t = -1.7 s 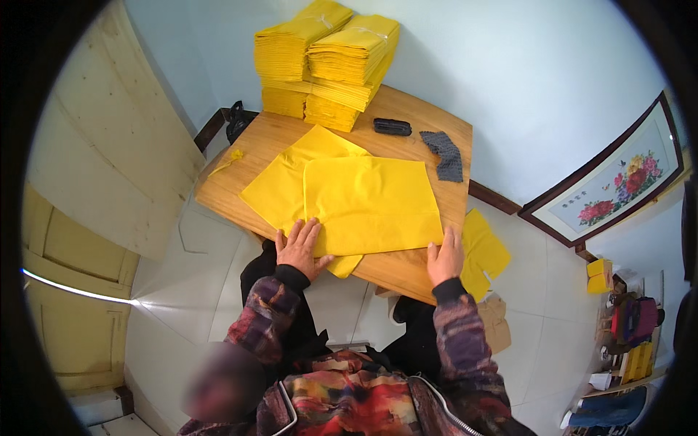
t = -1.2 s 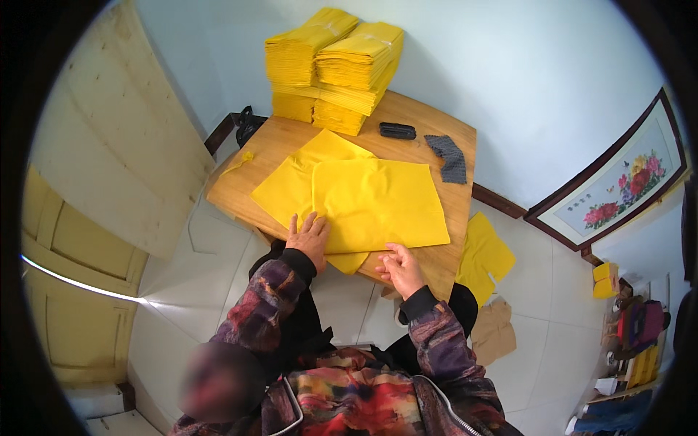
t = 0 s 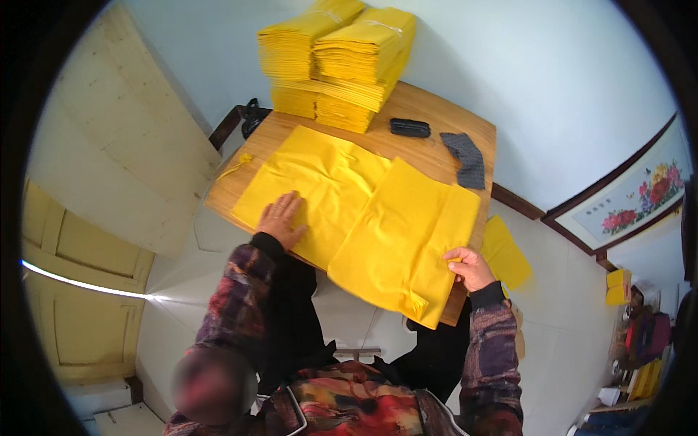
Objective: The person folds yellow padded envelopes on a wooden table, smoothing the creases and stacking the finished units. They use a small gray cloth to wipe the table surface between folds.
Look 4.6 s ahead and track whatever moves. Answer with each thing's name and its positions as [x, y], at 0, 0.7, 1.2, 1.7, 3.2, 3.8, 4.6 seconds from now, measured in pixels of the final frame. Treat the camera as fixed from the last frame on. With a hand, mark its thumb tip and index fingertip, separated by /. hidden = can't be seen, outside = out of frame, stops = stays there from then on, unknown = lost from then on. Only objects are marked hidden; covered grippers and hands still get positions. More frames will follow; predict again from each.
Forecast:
smooth yellow paper sheaf: [406, 240] [421, 242] [412, 248] [399, 249] [402, 259] [401, 265] [399, 267]
wrinkled yellow paper sheaf: [311, 191] [309, 190] [303, 189] [289, 187] stops
left hand: [303, 229]/[299, 199] [315, 234]/[314, 203] [315, 231]/[309, 201] [300, 229]/[294, 200] [389, 247]/[396, 218] [385, 256]/[401, 235] [334, 296]/[363, 275]
right hand: [449, 266]/[445, 259] [443, 211]/[443, 213] [456, 231]/[453, 232] [438, 219]/[435, 220] [431, 274]/[450, 252] [459, 311]/[455, 277] [452, 320]/[448, 286]

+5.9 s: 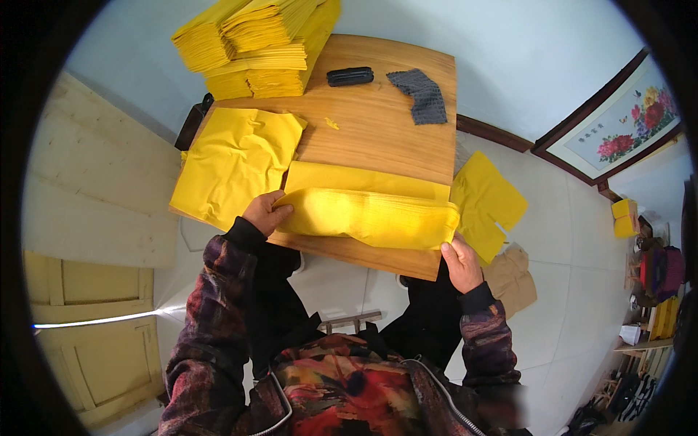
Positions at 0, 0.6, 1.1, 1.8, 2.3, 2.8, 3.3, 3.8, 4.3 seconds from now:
smooth yellow paper sheaf: [369, 211] [373, 202] [371, 203] [372, 205] [371, 205] [370, 204] [366, 202] [362, 201] [357, 200]
left hand: [290, 210]/[291, 204] [298, 187]/[291, 181] [297, 188]/[287, 181] [299, 189]/[288, 187] [301, 190]/[289, 188] [301, 190]/[290, 188] [302, 190]/[291, 188] [305, 191]/[302, 170] [422, 231]/[410, 191]
right hand: [443, 244]/[438, 236] [442, 235]/[447, 245] [440, 233]/[445, 243] [439, 235]/[448, 236] [401, 227]/[410, 205] [401, 227]/[410, 205] [403, 225]/[413, 201] [396, 225]/[411, 194] [398, 222]/[412, 193]

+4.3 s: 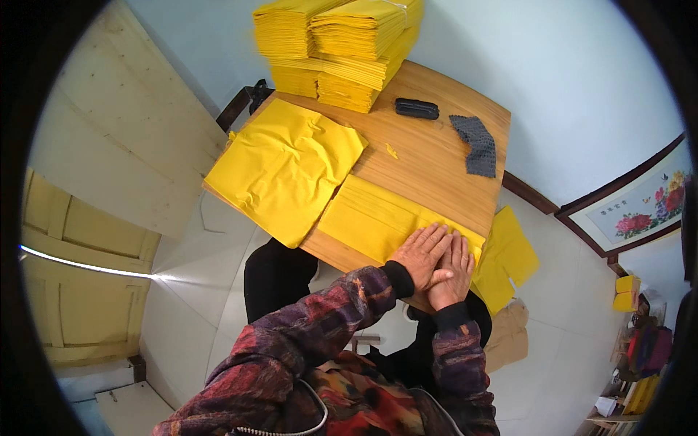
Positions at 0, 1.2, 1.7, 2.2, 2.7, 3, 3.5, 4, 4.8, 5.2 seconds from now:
left hand: [451, 274]/[448, 234] [376, 211]/[384, 189] [374, 213]/[382, 193] [387, 233]/[395, 207] [386, 237]/[389, 204] [391, 238]/[390, 204] [387, 235]/[391, 205] [385, 224]/[379, 195] [379, 218]/[369, 185] [380, 221]/[370, 189]
right hand: [429, 259]/[448, 235] [376, 264]/[394, 225] [381, 251]/[401, 220] [384, 245]/[398, 217] [419, 243]/[444, 222] [447, 251]/[475, 229] [382, 238]/[399, 211] [439, 250]/[464, 228] [395, 243]/[416, 215] [469, 235]/[487, 219]

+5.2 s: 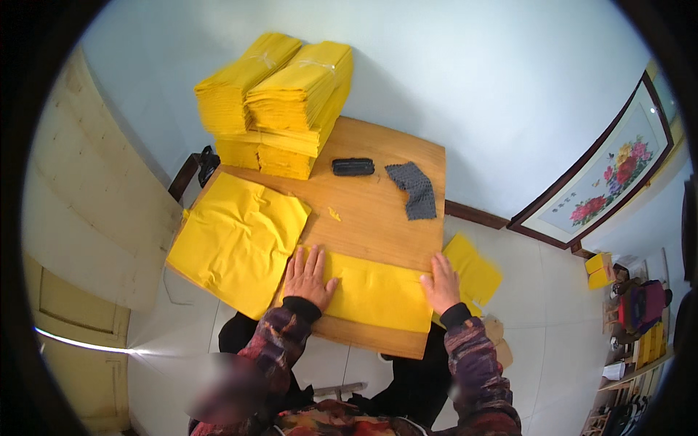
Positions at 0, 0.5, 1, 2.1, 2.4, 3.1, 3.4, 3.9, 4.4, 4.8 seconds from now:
gray textured cloth: [416, 189] [411, 188] [424, 236] stops
black oblong case: [352, 167] [352, 167] [352, 167] [352, 167] [352, 167] [332, 202] [529, 321] [459, 352] [410, 331] [385, 308]
right hand: [421, 275]/[436, 255] [419, 195]/[426, 186] [424, 252]/[435, 242] [383, 243]/[387, 216] [429, 314]/[443, 298] [348, 205]/[349, 192] [513, 321]/[513, 321] [450, 355]/[449, 362] [400, 334]/[402, 328] [388, 309]/[388, 302]

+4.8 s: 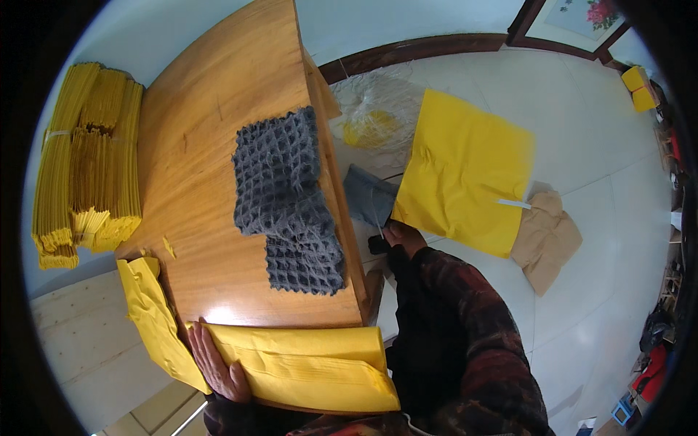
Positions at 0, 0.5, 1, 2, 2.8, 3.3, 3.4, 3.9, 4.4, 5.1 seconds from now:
smooth yellow paper sheaf: [300, 367] [300, 367] [300, 367] [300, 367] [290, 350] [279, 353] [270, 348] [219, 253] [229, 100] [230, 102]
left hand: [235, 363]/[201, 329] [237, 364]/[201, 331] [248, 349]/[212, 321] [247, 324]/[212, 299] [241, 327]/[220, 315] [236, 322]/[224, 327] [230, 318]/[220, 322] [190, 259]/[184, 234] [181, 141]/[178, 133] [183, 143]/[171, 137]
right hand: [387, 238]/[384, 227] [362, 223]/[354, 211] [384, 251]/[380, 245] [374, 305]/[401, 261] [407, 303]/[406, 287] [405, 309]/[400, 287] [401, 304]/[395, 282] [351, 158]/[342, 134] [322, 27]/[327, 28] [317, 49]/[344, 54]

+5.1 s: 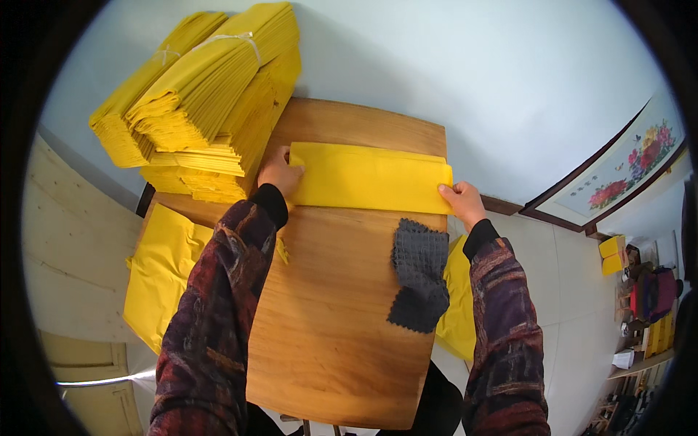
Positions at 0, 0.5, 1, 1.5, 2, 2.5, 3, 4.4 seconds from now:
gray textured cloth: [420, 276] [420, 276] [416, 273] [418, 297] [418, 283] [503, 312] [486, 377] [497, 370]
left hand: [299, 169]/[288, 153] [295, 165]/[282, 147] [302, 212]/[290, 180] [235, 392]/[238, 382] [231, 405]/[233, 398] [229, 390]/[229, 384] [273, 389]/[276, 382] [238, 378]/[222, 358]
right hand: [439, 186]/[447, 197] [440, 199]/[449, 208] [417, 294]/[427, 272] [417, 302]/[430, 295] [418, 295]/[423, 276] [524, 296]/[515, 297] [498, 371]/[493, 366] [515, 368]/[510, 352]

